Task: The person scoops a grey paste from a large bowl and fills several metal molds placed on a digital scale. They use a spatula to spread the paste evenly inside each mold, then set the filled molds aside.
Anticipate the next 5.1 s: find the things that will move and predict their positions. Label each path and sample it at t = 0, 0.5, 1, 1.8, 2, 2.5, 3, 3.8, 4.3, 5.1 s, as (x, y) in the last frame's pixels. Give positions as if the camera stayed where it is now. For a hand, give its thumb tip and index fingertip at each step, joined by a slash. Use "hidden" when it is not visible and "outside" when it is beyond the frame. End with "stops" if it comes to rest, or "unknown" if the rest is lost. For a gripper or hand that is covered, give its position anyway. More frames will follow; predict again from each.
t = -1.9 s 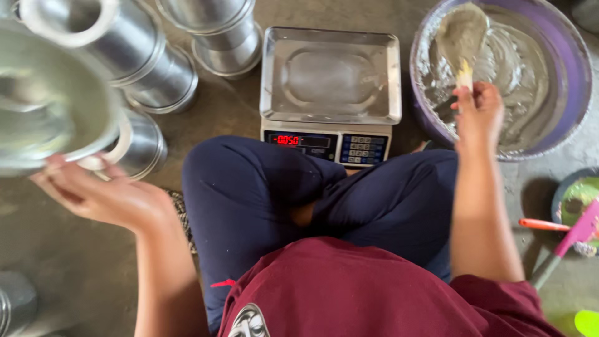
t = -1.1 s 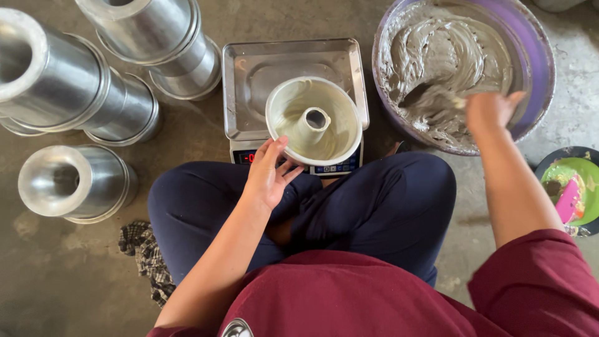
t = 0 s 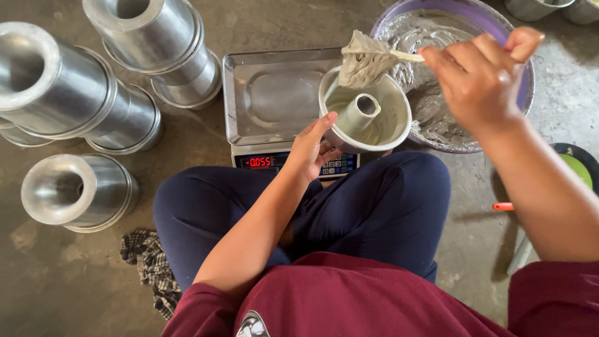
greased metal ring mold: (364, 110) (360, 111) (340, 107) (329, 103) (328, 106) (363, 99) (367, 91) (334, 103) (304, 92) (294, 93)
white plastic spoon: (373, 59) (361, 67) (435, 100) (411, 116) (401, 98) (384, 57) (382, 63) (423, 123) (446, 71) (439, 120)
left hand: (330, 117)/(333, 119) (331, 120)/(325, 119) (305, 126)/(312, 127) (299, 128)/(302, 126) (298, 126)/(303, 127) (342, 125)/(338, 119) (337, 122)/(337, 117) (303, 132)/(306, 130) (273, 126)/(271, 123) (233, 128)/(227, 120)
right hand: (442, 61)/(430, 61) (406, 66)/(398, 74) (463, 100)/(471, 112) (432, 121)/(437, 120) (420, 111)/(418, 116) (432, 61)/(436, 62) (423, 71)/(426, 72) (451, 125)/(448, 123) (462, 103)/(460, 97) (455, 118)/(454, 118)

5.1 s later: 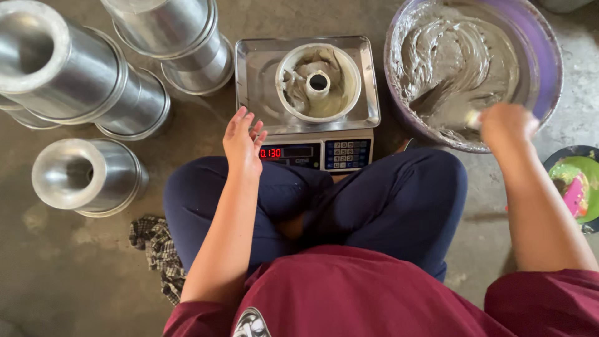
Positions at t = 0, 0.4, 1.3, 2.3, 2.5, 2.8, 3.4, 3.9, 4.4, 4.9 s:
white plastic spoon: (461, 117) (419, 93) (322, 77) (473, 109) (453, 103) (409, 82) (328, 97) (470, 36) (480, 125) (469, 96)
left hand: (250, 118)/(244, 109) (253, 119)/(249, 110) (247, 123)/(244, 114) (254, 121)/(250, 113) (261, 122)/(257, 113) (275, 123)/(272, 114) (265, 124)/(263, 116) (259, 127)/(256, 118) (267, 128)/(260, 112) (286, 127)/(287, 95)
right hand: (478, 117)/(477, 116) (450, 103)/(437, 98) (343, 100)/(341, 96) (498, 138)/(491, 129) (477, 120)/(468, 115) (429, 91)/(423, 85) (360, 121)/(354, 109) (462, 88)/(458, 79) (504, 151)/(497, 137) (490, 128)/(487, 112)

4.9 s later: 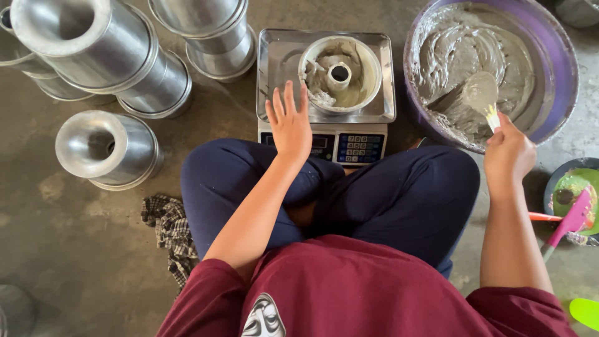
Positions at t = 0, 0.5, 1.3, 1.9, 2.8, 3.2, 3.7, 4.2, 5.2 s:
greased metal ring mold: (340, 74) (340, 74) (340, 74) (340, 74) (333, 80) (339, 78) (340, 83) (330, 74) (317, 73)
white plastic spoon: (484, 97) (491, 102) (396, 46) (338, 67) (319, 87) (318, 71) (322, 87) (323, 41) (331, 45)
checkered cloth rag: (170, 232) (170, 232) (170, 232) (161, 219) (155, 205) stops
left hand: (300, 116)/(303, 83) (346, 120)/(351, 95) (252, 134)/(248, 118) (185, 215)/(178, 220) (306, 96)/(302, 93) (308, 97)/(301, 85) (299, 75)/(304, 74) (306, 101)/(296, 97) (293, 103)/(293, 103)
right hand: (502, 130)/(500, 114) (501, 137)/(501, 120) (419, 83)/(416, 77) (367, 88)/(367, 81) (334, 79)/(325, 78) (326, 67)/(324, 55) (336, 73)/(330, 67) (348, 19)/(351, 5) (354, 33)/(364, 37)

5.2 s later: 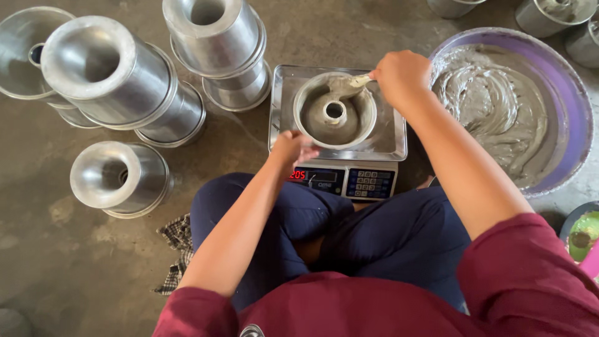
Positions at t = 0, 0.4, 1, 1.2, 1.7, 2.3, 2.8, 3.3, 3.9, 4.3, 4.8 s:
greased metal ring mold: (334, 110) (333, 114) (337, 113) (333, 116) (330, 111) (327, 104) (308, 21) hidden hidden hidden hidden
shiny metal ring mold: (116, 178) (116, 178) (116, 178) (116, 178) (116, 178) (116, 178) (116, 178) (116, 178) (116, 178) (130, 168) (126, 167)
white plastic spoon: (349, 85) (344, 89) (352, 91) (352, 87) (350, 95) (374, 80) outside outside (298, 81) (292, 100) (324, 106)
left hand: (308, 137)/(309, 136) (303, 122)/(297, 113) (306, 127)/(306, 125) (304, 130)/(301, 128) (306, 135)/(301, 130) (301, 120)/(300, 118) (293, 18)/(293, 16) (409, 23)/outside (247, 141)/(241, 126) (155, 170)/(137, 149) (141, 169)/(134, 149)
right hand: (372, 75)/(382, 79) (361, 77)/(363, 79) (377, 90)/(379, 94) (381, 90)/(380, 87) (380, 100)/(377, 98) (411, 102)/(407, 92) (431, 31)/(430, 18) (453, 44)/(446, 33) (316, 125)/(315, 123) (314, 146)/(313, 142) (342, 154)/(340, 148)

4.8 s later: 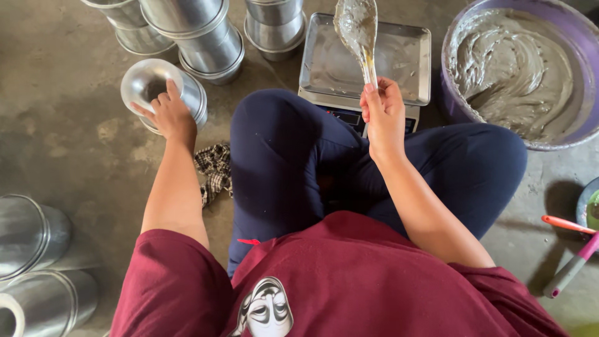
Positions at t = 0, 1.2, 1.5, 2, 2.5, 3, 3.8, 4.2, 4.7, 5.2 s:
shiny metal ring mold: (161, 94) (382, 46) (378, 57) (411, 49) (413, 48) (473, 68) (480, 72) (443, 62) (439, 70) (441, 64)
white plastic spoon: (359, 33) (491, 16) (524, 57) (486, 116) (471, 107) (534, 10) (493, 44) (486, 126) (474, 116) (541, 88)
left hand: (174, 101)/(169, 81) (341, 58)/(354, 55) (339, 60)/(344, 74) (374, 64)/(373, 71) (379, 64)/(374, 69) (437, 72)/(421, 79) (447, 76)/(417, 76) (400, 71)/(402, 84) (396, 86)/(393, 83) (390, 92)/(397, 89)
right hand: (370, 83)/(369, 81) (476, 70)/(472, 69) (520, 99)/(524, 93) (521, 122)/(516, 121) (492, 123)/(490, 126) (576, 42)/(574, 38) (545, 46)/(535, 48) (518, 132)/(517, 132) (494, 130)/(496, 131) (547, 98)/(540, 102)

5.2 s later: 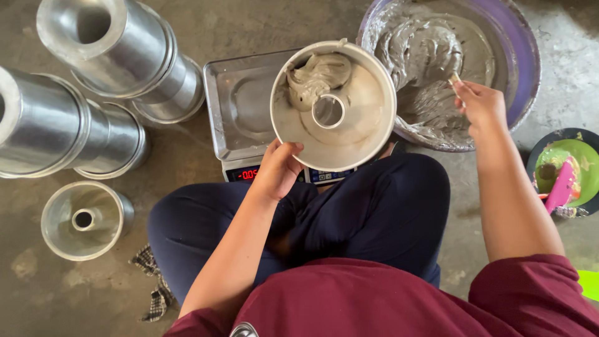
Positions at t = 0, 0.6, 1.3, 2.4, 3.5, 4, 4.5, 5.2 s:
shiny metal ring mold: (332, 107) (317, 115) (286, 124) (286, 174) (368, 144) (390, 140) (320, 139) (271, 153)
white plastic spoon: (449, 71) (444, 80) (387, 82) (398, 75) stops
pink spatula with grey handle: (561, 187) (561, 187) (561, 187) (561, 187) (568, 195) outside (432, 153) (336, 140)
left hand: (298, 143)/(306, 133) (292, 153)/(292, 147) (263, 159)/(260, 144) (230, 177)/(242, 161) (325, 157)/(338, 148) (345, 150)/(342, 134) (292, 135)/(273, 103) (276, 152)/(238, 103)
right hand: (456, 83)/(453, 87) (453, 94)/(455, 92) (419, 78)/(418, 83) (322, 155)/(309, 162) (545, 232)/(561, 228) (589, 208)/(585, 202) (497, 187)/(484, 149) (396, 156)/(378, 126)

